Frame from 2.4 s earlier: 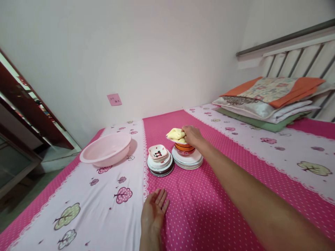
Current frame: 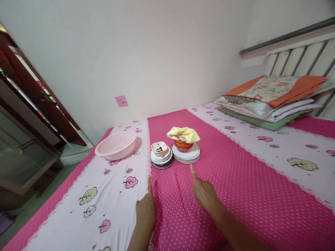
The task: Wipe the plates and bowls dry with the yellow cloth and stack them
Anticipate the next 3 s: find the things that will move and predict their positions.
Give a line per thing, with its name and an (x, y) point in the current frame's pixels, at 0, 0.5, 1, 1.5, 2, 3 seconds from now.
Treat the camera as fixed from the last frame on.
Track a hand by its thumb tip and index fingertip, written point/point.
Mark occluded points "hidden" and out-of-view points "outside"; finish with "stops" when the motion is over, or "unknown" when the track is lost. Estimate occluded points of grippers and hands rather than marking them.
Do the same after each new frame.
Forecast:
small square cartoon dish: (160, 149) (160, 149) (160, 149) (160, 148) (159, 150) (124, 165)
stack of small white and dark plates: (162, 158) (162, 158) (162, 158) (162, 159) (162, 161) (129, 176)
left hand: (152, 199)/(152, 180) (163, 203)/(158, 187) (143, 157)/(145, 160) (152, 141)/(158, 149) (152, 144)/(158, 151) (115, 160)/(122, 166)
right hand: (199, 185)/(192, 166) (193, 190)/(189, 191) (179, 166)/(176, 168) (173, 154)/(171, 155) (169, 158)/(170, 159) (136, 171)/(137, 172)

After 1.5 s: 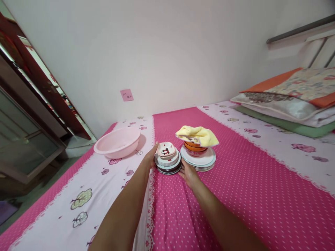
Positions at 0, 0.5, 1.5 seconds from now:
small square cartoon dish: (166, 150) (165, 152) (122, 167)
stack of small white and dark plates: (168, 162) (167, 165) (128, 180)
left hand: (157, 141)/(164, 151) (156, 144)/(163, 153) (113, 161)/(121, 167)
right hand: (181, 158)/(178, 158) (177, 163)/(177, 164) (137, 175)/(138, 176)

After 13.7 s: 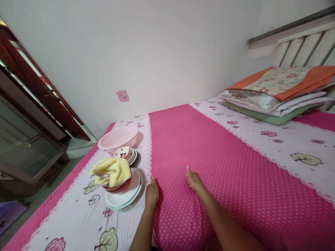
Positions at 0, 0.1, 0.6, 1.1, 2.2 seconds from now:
left hand: (153, 176)/(160, 189) (155, 177)/(160, 191) (120, 208)/(120, 215) (118, 171)/(103, 160) (169, 237)/(165, 209)

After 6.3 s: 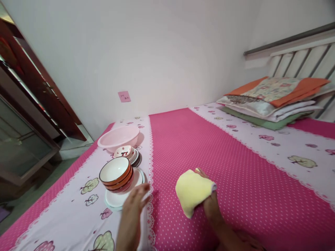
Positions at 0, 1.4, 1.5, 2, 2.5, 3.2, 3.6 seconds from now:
yellow cloth: (194, 190) (176, 182) (178, 186) (179, 185) (178, 186) (177, 187) (175, 187)
left hand: (140, 187)/(145, 185) (144, 180)/(156, 173) (145, 178)/(157, 173) (164, 187)/(161, 191) (153, 187)/(156, 183) (153, 190)/(154, 187) (150, 191)/(155, 187)
right hand: (201, 181)/(196, 171) (189, 159)/(190, 156) (193, 161)/(197, 154) (204, 188)/(192, 178) (199, 177)/(194, 178) (201, 196)/(200, 191) (202, 196)/(196, 194)

